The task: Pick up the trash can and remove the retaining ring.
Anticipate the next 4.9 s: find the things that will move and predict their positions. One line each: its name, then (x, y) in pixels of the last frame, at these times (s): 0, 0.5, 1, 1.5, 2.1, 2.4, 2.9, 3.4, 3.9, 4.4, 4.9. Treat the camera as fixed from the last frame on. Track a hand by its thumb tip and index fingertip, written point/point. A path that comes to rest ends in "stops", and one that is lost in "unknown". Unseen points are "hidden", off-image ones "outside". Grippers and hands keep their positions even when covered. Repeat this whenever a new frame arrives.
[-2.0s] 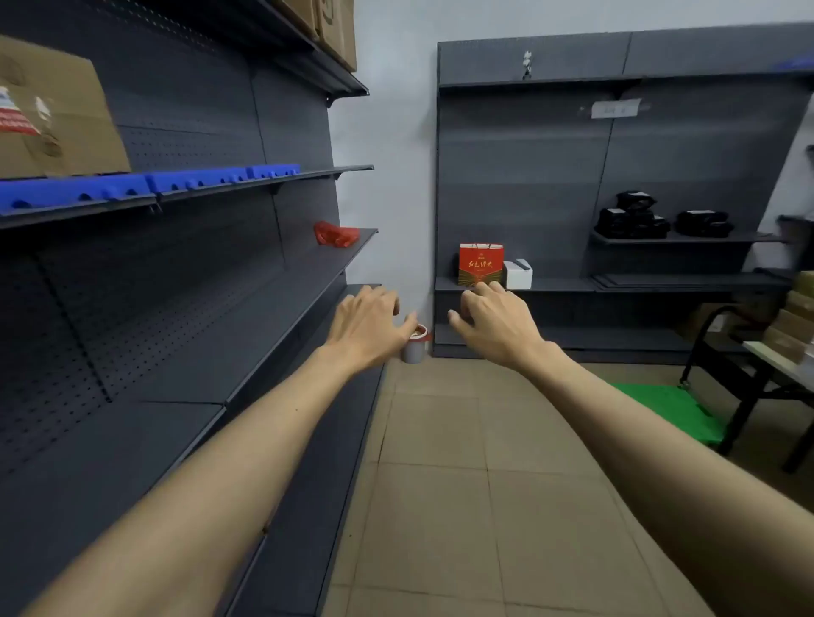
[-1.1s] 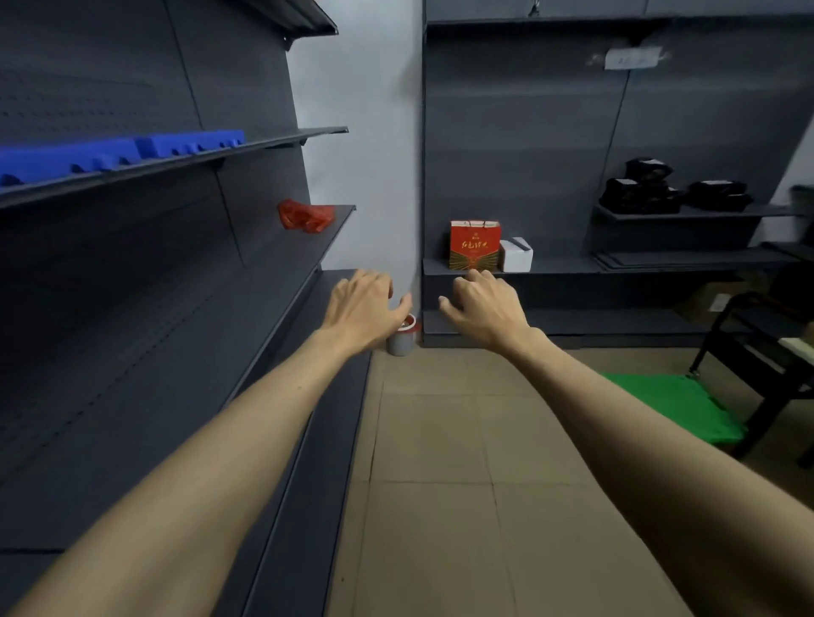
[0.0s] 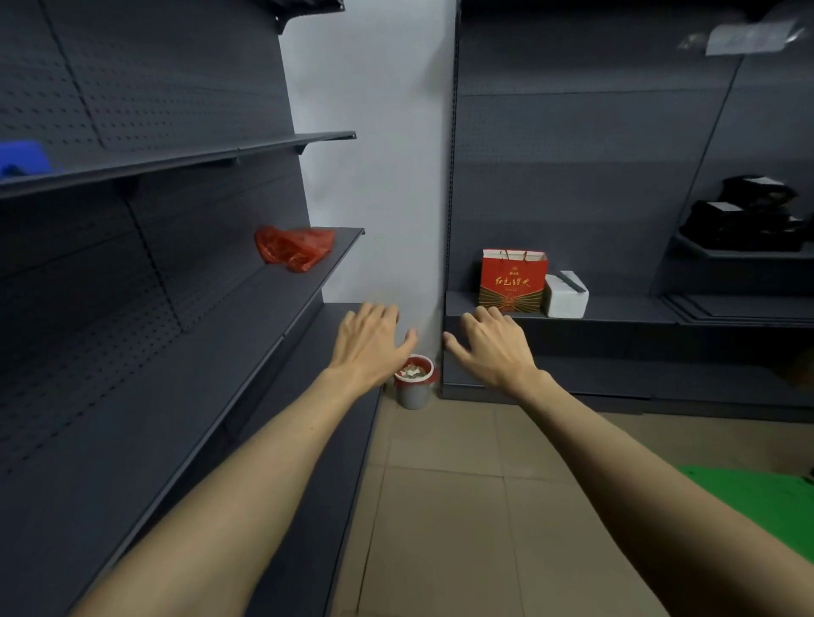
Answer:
white plastic retaining ring: (413, 369) (413, 369) (413, 369) (413, 369) (413, 369) (413, 369) (413, 369) (413, 369) (412, 370) (427, 363) (461, 384)
left hand: (412, 327)/(391, 325) (395, 258)/(381, 262) (414, 241)/(402, 244) (415, 235)/(405, 239) (403, 249)/(395, 253) (402, 276)/(396, 278) (404, 333)/(399, 334) (397, 361)/(394, 358) (395, 364)/(393, 364) (410, 357)/(410, 356) (447, 375)/(447, 373)
right hand: (447, 331)/(469, 334) (423, 259)/(438, 264) (436, 237)/(447, 242) (433, 235)/(442, 240) (421, 250)/(429, 254) (420, 277)/(426, 281) (421, 333)/(426, 335) (425, 359)/(429, 358) (430, 363)/(430, 363) (448, 360)/(449, 360) (482, 388)/(485, 388)

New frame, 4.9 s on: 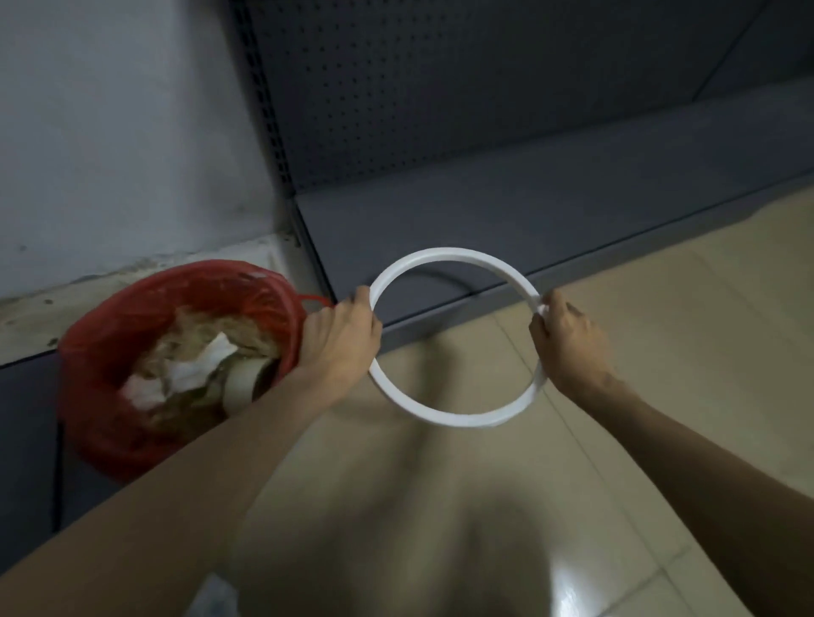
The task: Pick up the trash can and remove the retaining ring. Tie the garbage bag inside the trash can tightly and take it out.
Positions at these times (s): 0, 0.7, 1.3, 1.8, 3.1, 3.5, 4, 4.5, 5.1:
white plastic retaining ring: (457, 337) (477, 447) (458, 441) stops
filled red garbage bag: (184, 366) (184, 366) (184, 366) (184, 366) (179, 386) (185, 383) (185, 381) (171, 387) (186, 389)
left hand: (369, 312)/(362, 301) (413, 419)/(407, 399) (406, 309)/(394, 296) (67, 339)/(46, 342) (63, 435)/(68, 473) (103, 490)/(109, 489) (71, 465)/(67, 474) (28, 407)/(37, 448) (25, 384)/(33, 410)
right hand: (540, 317)/(546, 311) (543, 437)/(545, 431) (486, 298)/(503, 308) (283, 262)/(322, 262) (286, 336)/(290, 319) (307, 317)/(307, 319) (314, 330)/(319, 328) (264, 273)/(285, 305) (239, 280)/(264, 297)

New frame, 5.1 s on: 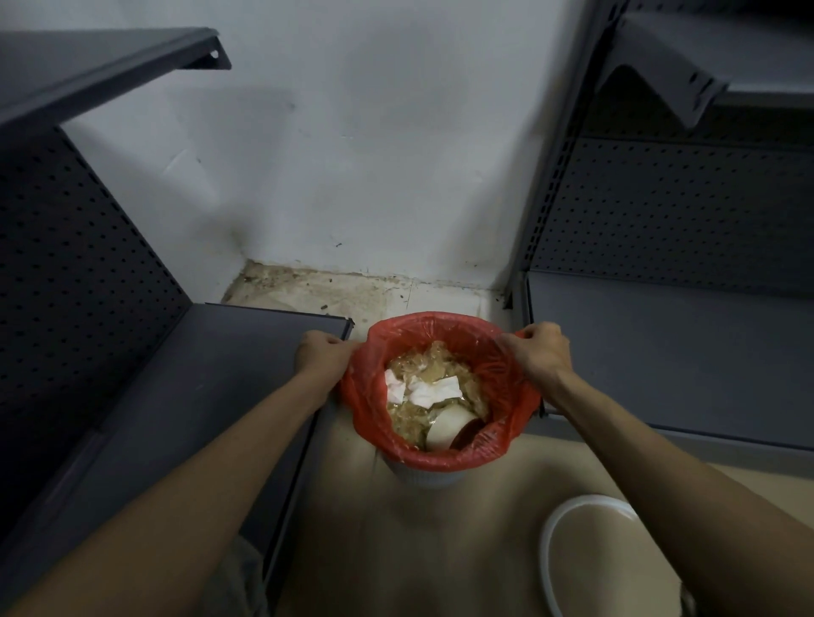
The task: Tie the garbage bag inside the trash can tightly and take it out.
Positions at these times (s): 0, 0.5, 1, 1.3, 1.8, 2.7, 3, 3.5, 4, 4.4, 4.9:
filled red garbage bag: (438, 392) (442, 395) (449, 374) (458, 366) (451, 369) (444, 391) (439, 401) stops
left hand: (359, 341)/(353, 358) (367, 313)/(370, 328) (379, 301)/(384, 314) (393, 286)/(390, 307) (440, 289)/(439, 294) (433, 353)/(438, 360) (437, 365)/(441, 372) (419, 363)/(425, 355) (419, 361)/(423, 357) (394, 353)/(391, 353) (371, 357)/(368, 366)
right hand: (500, 333)/(512, 353) (525, 317)/(516, 321) (528, 301)/(516, 306) (528, 260)/(538, 289) (460, 290)/(455, 263) (434, 337)/(427, 352) (444, 371)/(437, 364) (432, 366)/(420, 369) (441, 370)/(429, 362) (472, 360)/(461, 355) (494, 368)/(494, 383)

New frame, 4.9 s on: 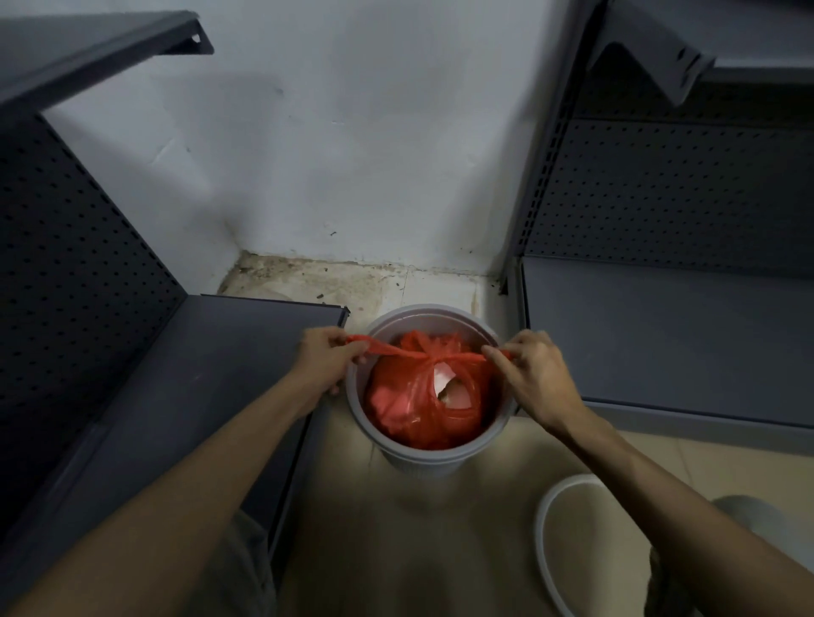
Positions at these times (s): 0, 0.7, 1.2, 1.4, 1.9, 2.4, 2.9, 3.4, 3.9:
left hand: (366, 343)/(363, 352) (391, 313)/(393, 312) (454, 316)/(462, 312) (441, 325)/(453, 307) (439, 369)/(444, 363) (441, 376)/(435, 363) (429, 345)/(436, 340) (395, 348)/(403, 348) (374, 365)/(383, 366)
right hand: (487, 351)/(487, 366) (457, 314)/(467, 338) (423, 353)/(424, 348) (435, 341)/(430, 352) (449, 372)/(448, 376) (443, 368)/(436, 364) (446, 364)/(437, 355) (463, 358)/(467, 380) (488, 370)/(494, 387)

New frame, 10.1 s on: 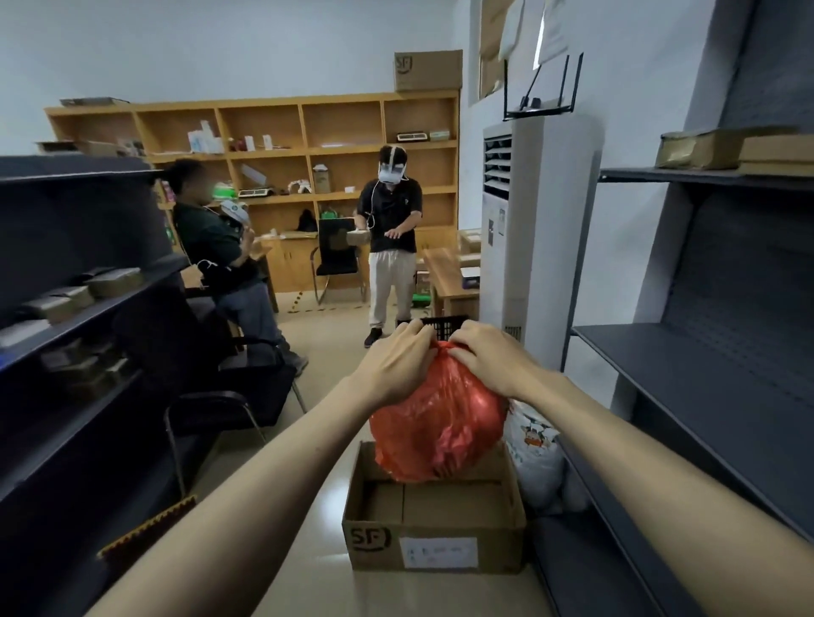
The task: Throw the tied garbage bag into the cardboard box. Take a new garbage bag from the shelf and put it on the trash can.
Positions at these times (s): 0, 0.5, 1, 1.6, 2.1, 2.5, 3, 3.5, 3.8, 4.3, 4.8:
filled red garbage bag: (436, 417) (431, 359) (421, 362) (428, 434) (437, 464) (437, 464) hidden hidden hidden hidden hidden
left hand: (438, 342)/(429, 343) (430, 318)/(423, 321) (422, 346)/(421, 345) (426, 430)/(424, 429) (428, 449)/(426, 448) (434, 340)/(430, 342) (480, 215)/(475, 219) (570, 212)/(560, 219) (666, 239)/(651, 248) unknown
right hand: (447, 343)/(451, 350) (438, 320)/(437, 324) (429, 345)/(429, 347) (433, 430)/(433, 431) (436, 452)/(438, 452) (440, 338)/(444, 341) (494, 222)/(501, 229) (594, 220)/(601, 234) (701, 255)/(716, 285) unknown

